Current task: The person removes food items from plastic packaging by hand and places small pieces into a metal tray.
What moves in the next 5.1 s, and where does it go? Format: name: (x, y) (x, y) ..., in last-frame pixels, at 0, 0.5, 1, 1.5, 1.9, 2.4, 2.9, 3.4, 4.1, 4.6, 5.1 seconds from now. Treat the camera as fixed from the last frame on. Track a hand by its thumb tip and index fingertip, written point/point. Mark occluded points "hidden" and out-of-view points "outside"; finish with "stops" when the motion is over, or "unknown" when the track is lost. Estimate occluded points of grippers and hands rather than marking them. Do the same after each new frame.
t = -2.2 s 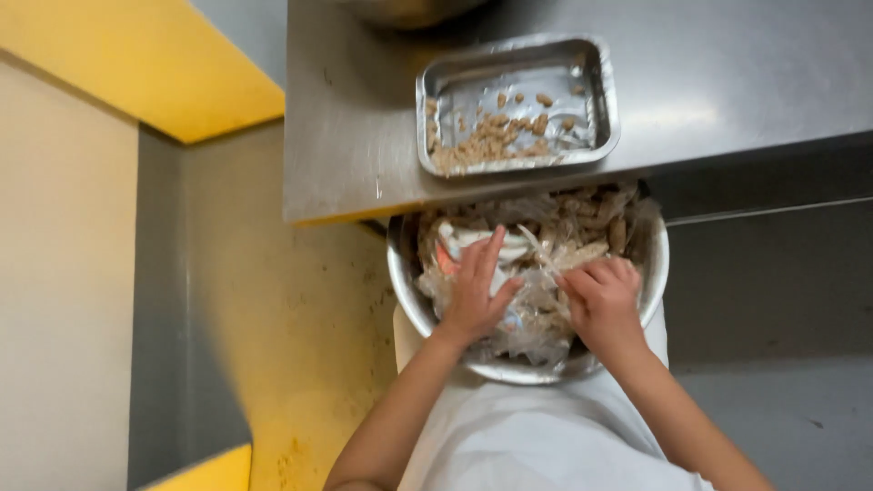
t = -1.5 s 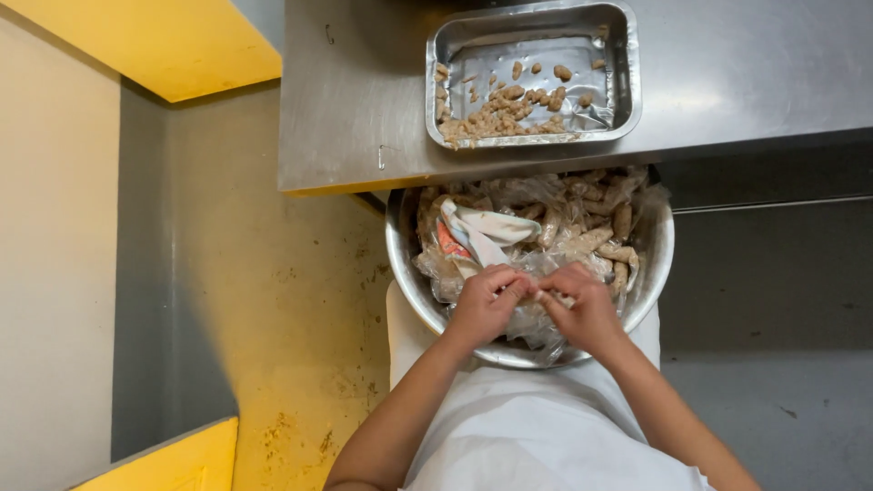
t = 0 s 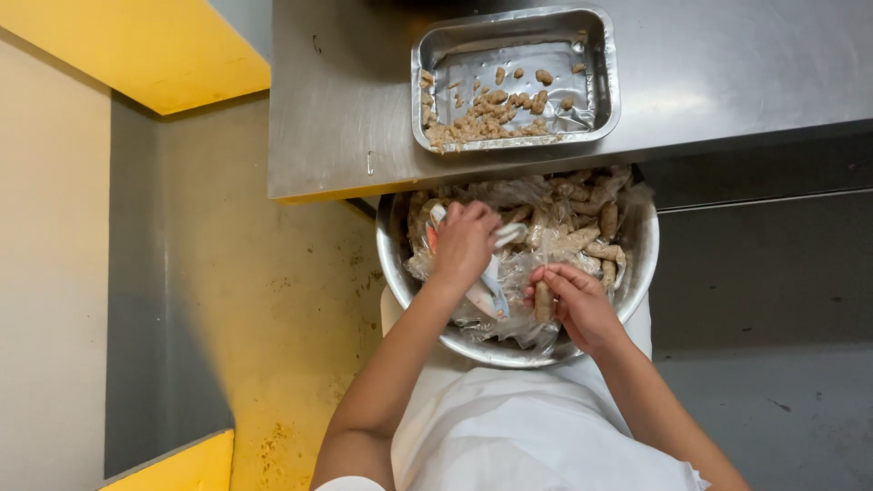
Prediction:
white patterned cloth: (488, 262) (515, 264) (453, 249) stops
plastic-wrapped sausage: hidden hidden hidden hidden (523, 232) (547, 242) (529, 259) (506, 267) (517, 278) (525, 297) (522, 287)
left hand: (495, 235)/(498, 232) (526, 282)/(530, 287) (510, 300)/(526, 271) (517, 237)/(522, 232) (527, 230)/(525, 210) (559, 229)/(554, 239) (396, 180)/(387, 151) (419, 216)/(433, 207) (378, 155)/(384, 152) (503, 246)/(521, 248) (512, 275)/(511, 271)
right hand: (545, 270)/(532, 273) (519, 299)/(521, 308) (538, 221)/(532, 213) (529, 213)/(546, 193) (529, 231)/(527, 230) (546, 247)/(536, 259) (537, 272)/(528, 281) (531, 249)/(526, 247) (534, 243)/(525, 257) (523, 270)/(509, 272) (520, 276)/(520, 283)

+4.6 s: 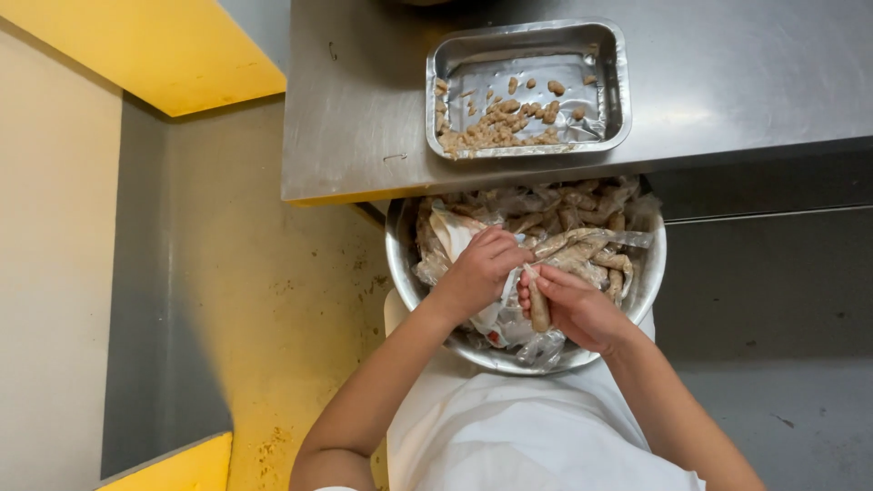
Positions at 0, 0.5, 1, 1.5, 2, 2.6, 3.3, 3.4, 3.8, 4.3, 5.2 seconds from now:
white patterned cloth: (461, 243) (461, 243) (461, 243) (461, 243) (461, 243) (461, 243) (497, 235) (495, 237) (495, 267) (503, 293) (503, 293)
plastic-wrapped sausage: (539, 306) (535, 295) (592, 272) (511, 257) (538, 286) (531, 300) (545, 294) (539, 286) (534, 282) hidden hidden
left hand: (518, 255)/(535, 257) (525, 283)/(524, 280) (461, 170)/(446, 122) (517, 269)/(526, 284) (532, 288)/(533, 281) (530, 298)/(526, 291) (542, 290)/(533, 260) (541, 274)/(537, 269) (485, 248)/(475, 239) (495, 226)/(500, 223) (520, 223)/(529, 241)
right hand: (537, 279)/(523, 280) (532, 285)/(532, 292) (592, 270)/(585, 278) (537, 243)/(530, 244) (538, 283)/(535, 279) (533, 300)/(535, 295) (544, 276)/(535, 281) (534, 282)/(528, 287) (534, 277)/(527, 281) (606, 233)/(609, 231) (538, 290)/(529, 304)

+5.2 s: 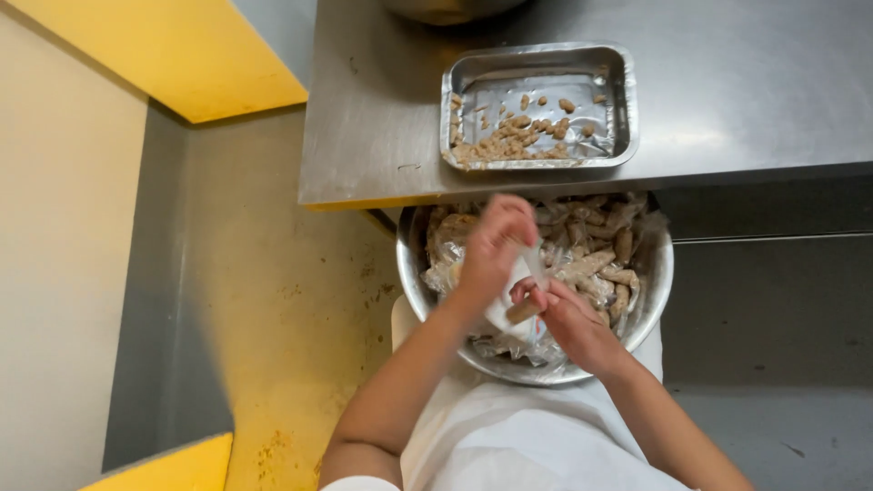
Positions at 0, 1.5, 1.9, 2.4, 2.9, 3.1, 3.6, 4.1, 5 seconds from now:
plastic-wrapped sausage: (524, 308) (558, 294) (544, 310) (553, 313) (597, 296) (622, 285) (536, 259) (548, 321) (541, 303)
left hand: (527, 230)/(536, 248) (407, 176)/(420, 165) (535, 260)/(550, 261) (537, 299)/(555, 278) (535, 257)/(530, 246) (502, 176)/(518, 128) (545, 281)/(558, 298) (558, 288)/(558, 304) (537, 303)/(536, 292)
right hand: (543, 296)/(534, 309) (570, 254)/(559, 263) (545, 272)/(528, 279) (544, 292)/(532, 290) (609, 307)/(596, 317) (635, 299)/(614, 299) (573, 255)/(565, 253) (554, 316)/(552, 306) (546, 310)/(547, 296)

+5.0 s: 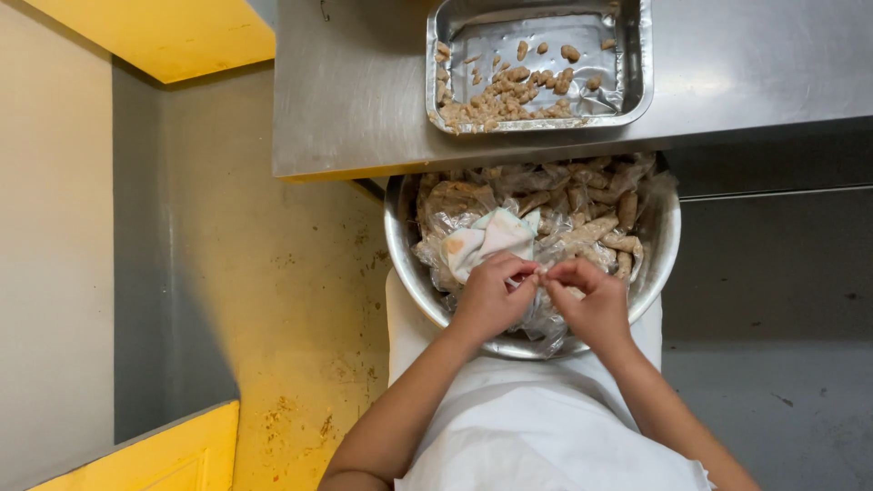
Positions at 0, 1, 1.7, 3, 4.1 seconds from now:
white patterned cloth: (488, 241) (522, 263) (496, 236) stops
left hand: (537, 279)/(536, 267) (541, 260)/(550, 252) (565, 225)/(573, 207) (487, 180)/(484, 166) (574, 246)/(576, 274)
right hand: (546, 285)/(548, 271) (546, 288)/(542, 287) (607, 253)/(611, 227) (631, 205)/(627, 202) (561, 270)/(548, 280)

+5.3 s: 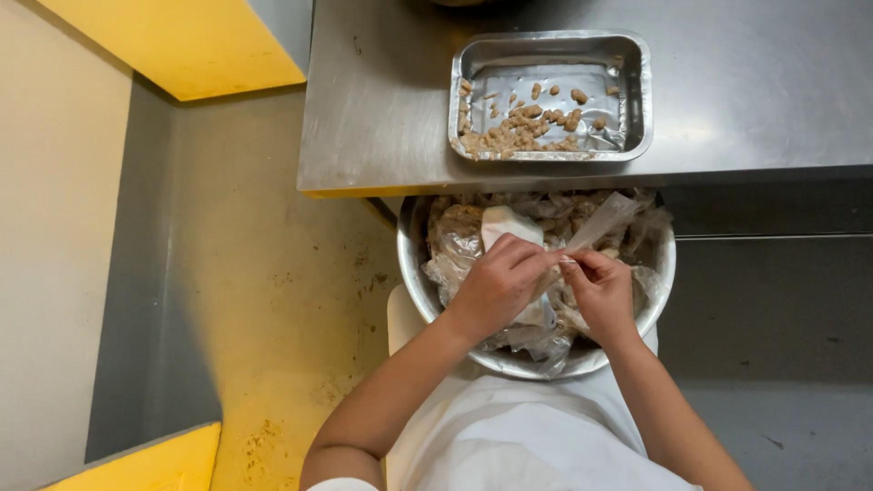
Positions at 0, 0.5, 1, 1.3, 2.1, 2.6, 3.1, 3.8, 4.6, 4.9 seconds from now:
white patterned cloth: (507, 243) (507, 243) (507, 243) (507, 243) (507, 243) (507, 243) (547, 255) (525, 292) stops
plastic-wrapped sausage: (548, 277) (549, 281) (564, 278) (541, 290) (555, 307) (582, 308) (583, 321) (575, 272) hidden hidden
plastic-wrapped sausage: hidden hidden hidden hidden hidden hidden hidden hidden (654, 283) (587, 296)
left hand: (549, 259)/(562, 257) (428, 165)/(430, 165) (563, 269)/(575, 270) (543, 256)/(548, 264) (548, 308)/(547, 301) (571, 302)/(572, 300) (563, 296)/(558, 272) (504, 244)/(516, 204) (648, 265)/(649, 263) (588, 214)/(596, 241)
right hand: (560, 258)/(557, 257) (561, 260)/(559, 267) (557, 268)/(552, 258) (559, 264)/(555, 267) (555, 308)/(564, 298) (574, 303)/(570, 296) (585, 292)/(573, 293) (581, 268)/(568, 263) (662, 254)/(646, 232) (587, 280)/(579, 283)

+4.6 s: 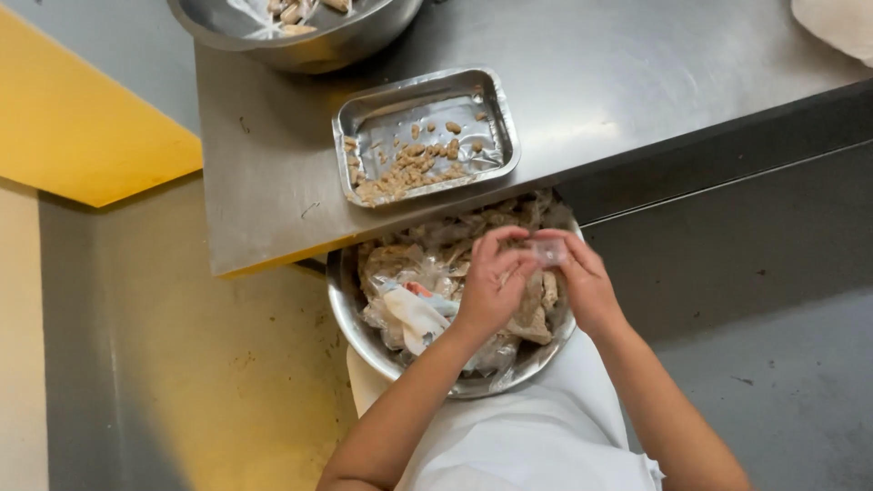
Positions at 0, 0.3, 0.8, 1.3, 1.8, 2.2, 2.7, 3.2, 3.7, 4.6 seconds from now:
plastic-wrapped sausage: (548, 280) (492, 308) (473, 303) (490, 283) (452, 284) (454, 290) (482, 273) (475, 298) (521, 286) (480, 291)
left hand: (536, 265)/(538, 264) (468, 235)/(484, 256) (360, 216)/(368, 220) (321, 241)/(320, 241) (434, 278)/(441, 278) (441, 283)/(443, 291) (319, 213)/(327, 206) (461, 289)/(466, 274) (385, 199)/(369, 171) (391, 220)/(374, 169)
right hand: (550, 251)/(532, 235) (492, 292)/(486, 297) (479, 309)/(472, 325) (480, 282)/(475, 284) (478, 263)/(470, 263) (467, 268)/(466, 270) (471, 275)/(470, 292) (461, 288)/(453, 295) (525, 291)/(521, 304) (474, 286)/(479, 292)

